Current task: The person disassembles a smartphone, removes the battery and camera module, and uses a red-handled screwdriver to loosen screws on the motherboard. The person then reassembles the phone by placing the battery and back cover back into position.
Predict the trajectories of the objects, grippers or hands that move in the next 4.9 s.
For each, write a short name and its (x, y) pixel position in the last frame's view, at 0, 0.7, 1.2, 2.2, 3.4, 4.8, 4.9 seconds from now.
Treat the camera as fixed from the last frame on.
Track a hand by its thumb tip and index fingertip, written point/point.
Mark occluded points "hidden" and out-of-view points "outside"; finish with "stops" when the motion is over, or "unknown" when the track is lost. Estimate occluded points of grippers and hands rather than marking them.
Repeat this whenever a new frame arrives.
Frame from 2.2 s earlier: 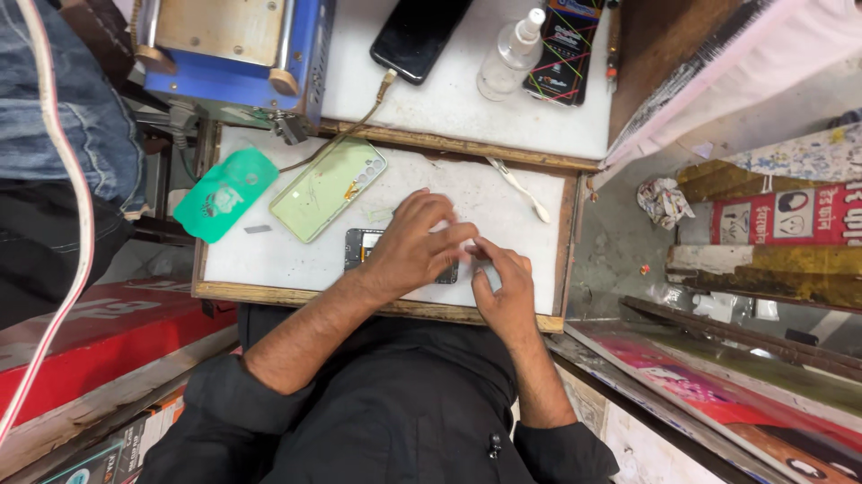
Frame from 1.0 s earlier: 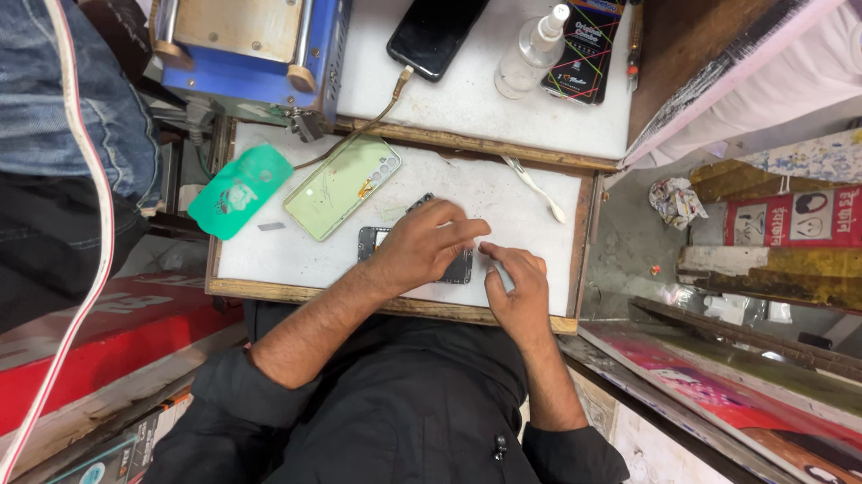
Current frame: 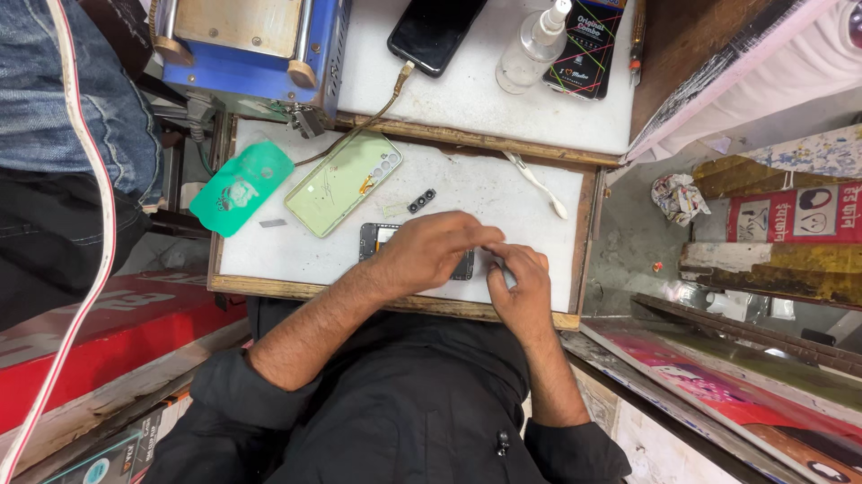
light green phone back cover: (343, 183) (343, 183) (343, 183) (343, 183) (364, 184) (434, 197) (431, 196)
red-handled screwdriver: hidden (279, 213) (274, 217) (266, 224) stops
small black camera lens cover: (422, 200) (422, 200) (422, 200) (436, 206) (450, 212) hidden hidden
left hand: (471, 247)/(501, 230) (287, 225)/(276, 186) (279, 222)/(271, 194) (427, 215)/(422, 211) (323, 207)/(339, 186) (423, 218)/(427, 202) (432, 226)/(439, 208)
right hand: (495, 268)/(490, 245) (493, 268)/(485, 244) (484, 268)/(485, 240) (484, 269)/(486, 238) (489, 263)/(488, 240) (474, 207)/(483, 194) (472, 208)/(482, 194)

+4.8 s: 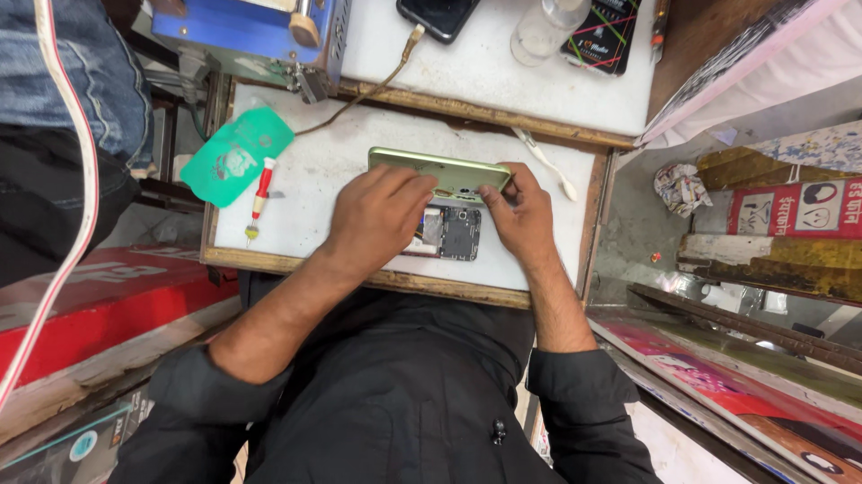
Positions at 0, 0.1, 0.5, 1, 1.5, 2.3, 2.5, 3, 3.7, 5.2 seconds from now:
light green phone back cover: (439, 173) (435, 173) (431, 176) (425, 184) stops
left hand: (428, 195)/(433, 178) (436, 204)/(444, 185) (437, 211)/(444, 196) (435, 221)/(443, 209) (432, 228)/(445, 213) (425, 226)/(442, 215) (426, 226)/(442, 215) (427, 226)/(441, 215) (424, 226)/(444, 214) (435, 242)/(444, 218)

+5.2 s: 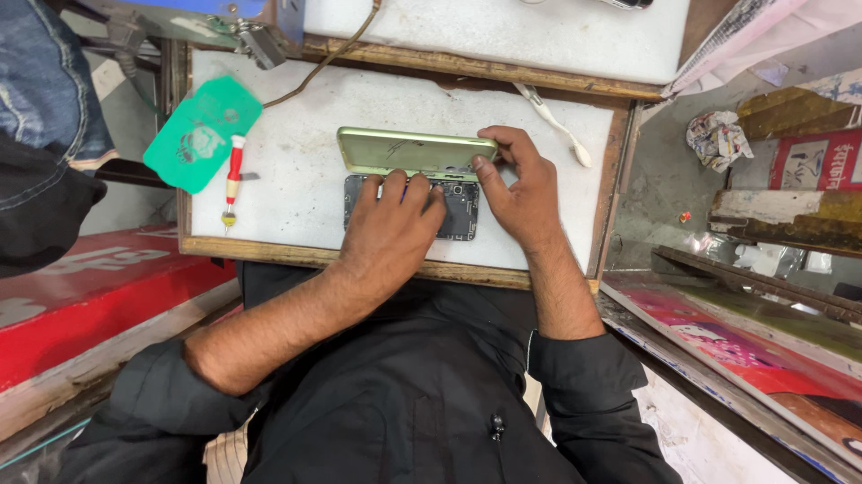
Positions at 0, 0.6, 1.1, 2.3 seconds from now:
light green phone back cover: (418, 152) (414, 185) (420, 173) (416, 137)
small black camera lens cover: hidden (447, 161) (520, 157) (463, 186)
left hand: (425, 220)/(434, 193) (423, 226)/(431, 213) (419, 218)/(420, 216) (418, 217)/(433, 182)
right hand: (477, 161)/(484, 139) (462, 166)/(459, 147) (529, 171)/(534, 165) (480, 187)/(477, 177)

